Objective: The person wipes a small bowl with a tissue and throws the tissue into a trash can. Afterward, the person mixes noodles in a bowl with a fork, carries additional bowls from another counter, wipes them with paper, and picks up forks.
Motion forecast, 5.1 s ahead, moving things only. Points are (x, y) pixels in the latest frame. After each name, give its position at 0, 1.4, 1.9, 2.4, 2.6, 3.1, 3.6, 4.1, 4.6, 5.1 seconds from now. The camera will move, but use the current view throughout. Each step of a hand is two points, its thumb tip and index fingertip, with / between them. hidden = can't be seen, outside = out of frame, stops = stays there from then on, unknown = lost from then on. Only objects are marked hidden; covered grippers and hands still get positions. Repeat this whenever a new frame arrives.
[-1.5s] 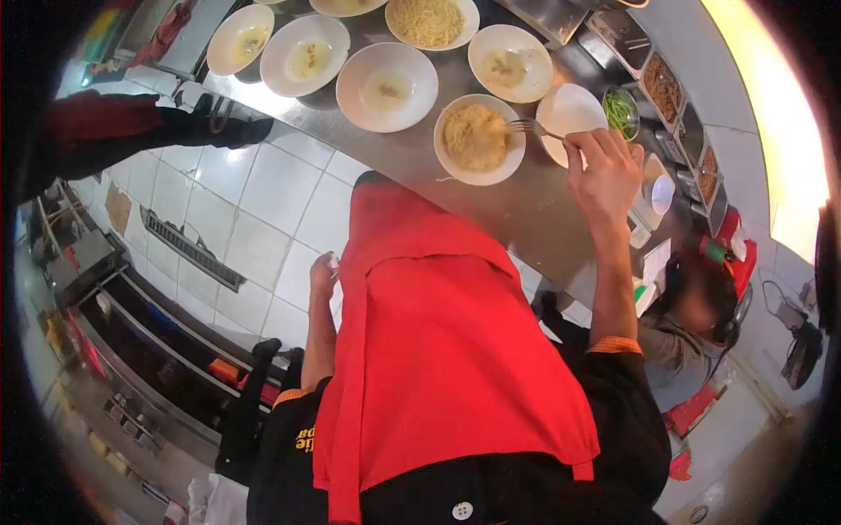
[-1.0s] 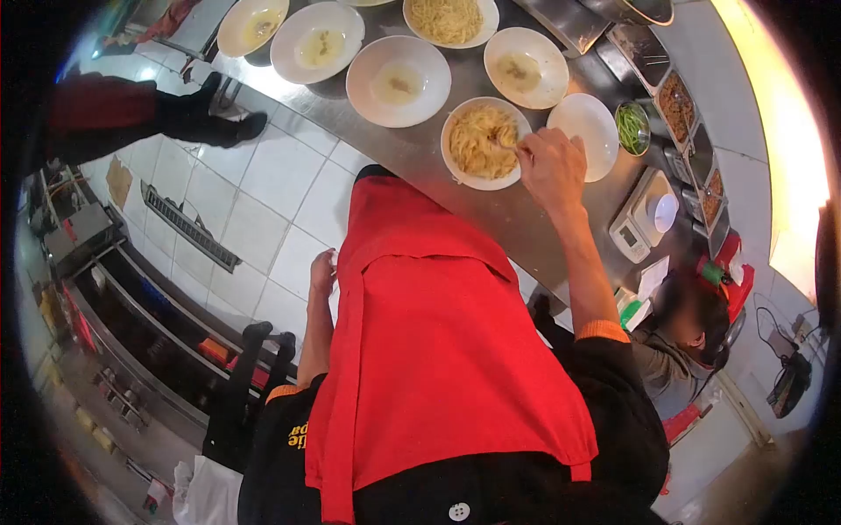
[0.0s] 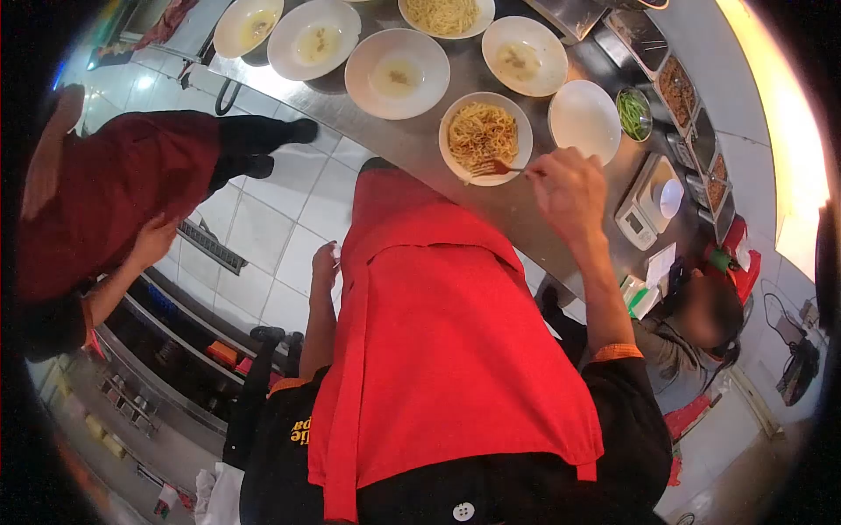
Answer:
metal fork: (510, 169) (514, 142) (570, 144) (514, 135) (518, 141) (554, 154) (501, 173) (515, 167) (499, 151) (553, 154)
sauced noodles: (482, 135) (479, 135) (505, 138) (488, 127) (488, 127) (487, 148) (473, 148) (477, 145) (475, 140) (494, 144)
right hand: (542, 168)/(545, 168) (528, 144)/(533, 141) (593, 158)/(601, 155) (530, 144)/(534, 145) (527, 146)/(532, 146) (574, 165)/(574, 160) (522, 175)/(526, 172) (534, 173)/(538, 174) (519, 153)/(526, 151) (571, 162)/(576, 159)

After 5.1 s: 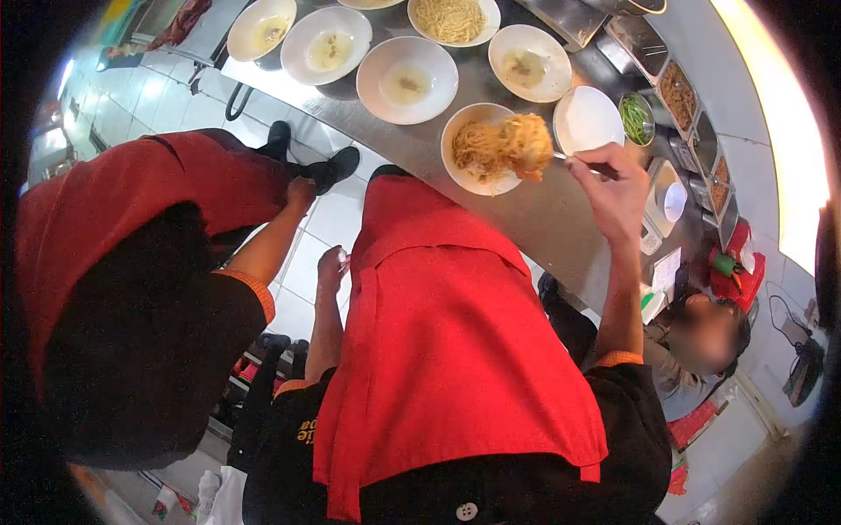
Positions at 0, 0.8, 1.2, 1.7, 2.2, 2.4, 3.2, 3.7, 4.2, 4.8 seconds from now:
metal fork: (559, 156) (559, 156) (539, 144) (555, 146) (510, 149) (556, 147) (518, 151) (508, 172) (522, 156) (524, 162)
sauced noodles: (502, 147) (497, 147) (483, 148) (491, 145) (474, 151) (489, 144) (478, 140) stops
crumpled white tissue: (343, 259) (344, 262) (345, 261) (347, 265) (342, 261) (343, 258) (344, 264) (343, 263) (345, 262) (387, 215)
left hand: (339, 250)/(342, 247) (338, 253)/(343, 249) (340, 254)/(343, 248) (341, 258)/(346, 254) (333, 254)/(339, 249) (337, 252)/(342, 248) (338, 258)/(343, 253) (337, 256)/(342, 251) (337, 258)/(341, 252) (388, 217)/(397, 200)
right hand: (576, 164)/(581, 161) (579, 164)/(585, 161) (560, 157)/(565, 154) (583, 158)/(589, 156) (529, 152)/(535, 149) (576, 153)/(580, 150) (537, 161)/(545, 167) (529, 176)/(535, 177) (546, 163)/(551, 161) (552, 170)/(557, 170)

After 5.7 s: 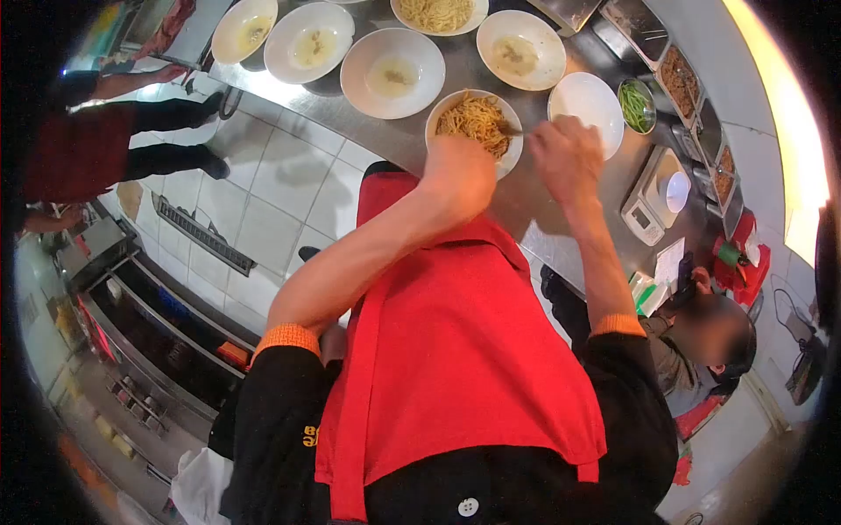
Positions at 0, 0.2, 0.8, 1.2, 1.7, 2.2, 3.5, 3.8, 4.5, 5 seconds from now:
metal fork: (516, 133) (515, 137) (525, 128) (525, 144) (533, 151) (524, 166) (532, 179) (503, 178) (475, 197) (473, 200)
sauced noodles: (473, 125) (467, 120) (469, 133) (467, 139) (464, 140) (450, 141) (465, 148) (444, 147) (465, 146) (465, 146)
crumpled white tissue: hidden hidden (358, 219) (339, 239) (284, 249) (250, 256) (236, 223) (231, 223) (256, 210) hidden
left hand: (475, 180)/(469, 176) (481, 184)/(478, 169) (371, 195)/(386, 203) (339, 221)/(350, 223) (308, 234)/(317, 237) (250, 240)/(256, 239) (235, 210)/(242, 210) (230, 215)/(237, 210) (253, 188)/(261, 191) (280, 156)/(286, 160)
right hand: (536, 140)/(543, 139) (528, 141)/(536, 142) (540, 140)/(546, 144) (543, 158)/(550, 156) (550, 171)/(555, 177) (526, 197)/(535, 205) (526, 207)/(535, 217) (502, 211)/(509, 220) (462, 212)/(497, 211) (372, 331)/(375, 337)

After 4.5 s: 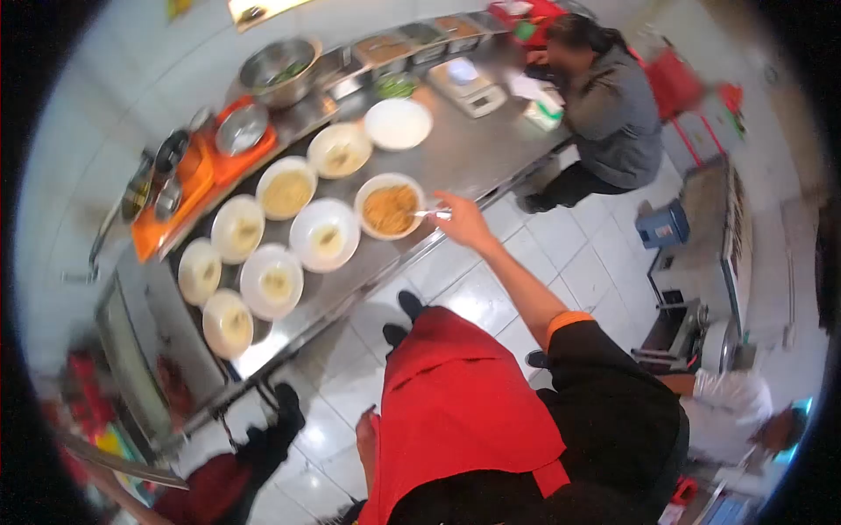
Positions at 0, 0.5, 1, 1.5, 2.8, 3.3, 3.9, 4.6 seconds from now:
round metal lid: hidden hidden (579, 12) (579, 12) (579, 12) (579, 12) (582, 11) (621, 17)
left hand: (356, 409)/(362, 405) (341, 366)/(347, 365) (464, 323)/(461, 329) (591, 263)/(584, 266) (683, 136)/(681, 137) (657, 59)/(652, 55) (607, 25)/(605, 17) (634, 27)/(633, 24)
right hand: (431, 217)/(438, 196) (526, 358)/(534, 360) (566, 327)/(561, 330) (616, 321)/(612, 324) (693, 187)/(692, 192) (675, 184)/(674, 185) (665, 76)/(664, 73) (634, 24)/(634, 16)

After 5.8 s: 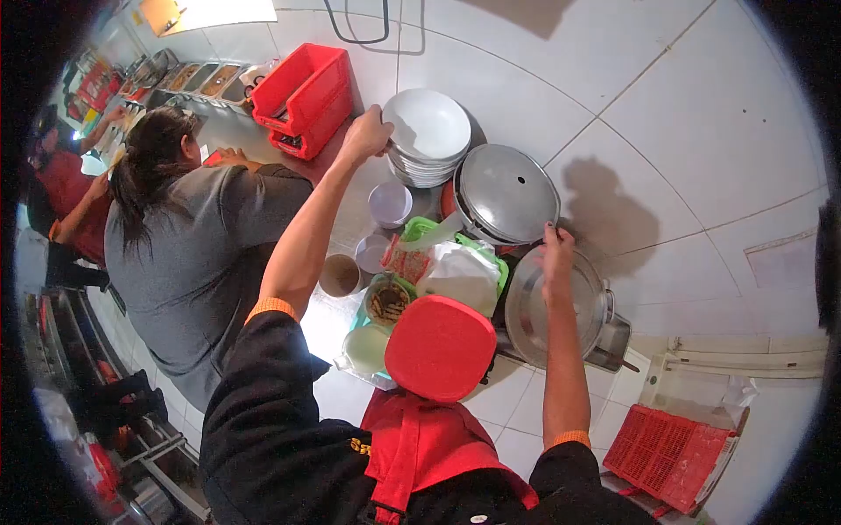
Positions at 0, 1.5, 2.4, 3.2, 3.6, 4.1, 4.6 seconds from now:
empty white bowl: (426, 125) (610, 328) (443, 475) outside outside (164, 491) (104, 412)
empty white bowl: hidden (429, 123) outside outside outside outside (132, 472)
left hand: (387, 128)/(381, 127) (391, 121)/(390, 123) outside/(296, 517) outside outside outside (135, 485)/(136, 481)
right hand: (548, 225)/(550, 232) (617, 364)/(610, 353) (474, 502)/(468, 478) outside outside (159, 495)/(159, 488) (101, 418)/(102, 415)

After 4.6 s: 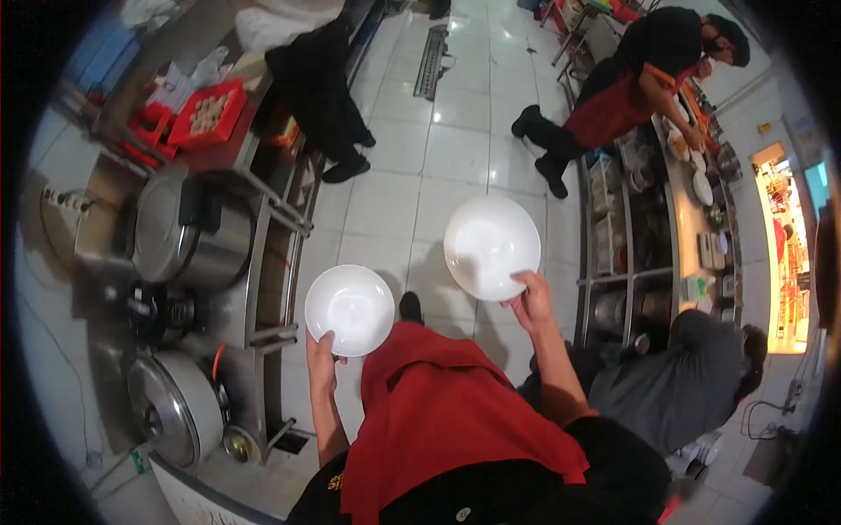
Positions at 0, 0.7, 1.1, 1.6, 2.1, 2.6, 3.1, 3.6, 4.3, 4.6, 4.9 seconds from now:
empty white bowl: (493, 248) (530, 80) (480, 24) (452, 22) (447, 24) (446, 16) (490, 17) (503, 39) (549, 40) (566, 57) (589, 80)
empty white bowl: (350, 310) (423, 75) (412, 38) (402, 12) (413, 13) outside (427, 5) (430, 12) (523, 19) (563, 32) (599, 59)
left hand: (330, 333)/(327, 317) (406, 74)/(400, 75) (396, 38)/(389, 39) (398, 4)/(387, 12) (415, 3)/(402, 10) outside (419, 5)/(416, 2) (424, 11)/(424, 11) (519, 7)/(518, 14) (565, 21)/(562, 29) (606, 49)/(600, 58)
right hand: (517, 273)/(507, 260) (544, 90)/(539, 89) (491, 31)/(487, 31) (460, 23)/(462, 24) (448, 25)/(454, 24) (454, 19)/(459, 15) (490, 13)/(501, 21) (495, 35)/(496, 40) (544, 37)/(543, 43) (557, 50)/(558, 59) (580, 70)/(579, 77)

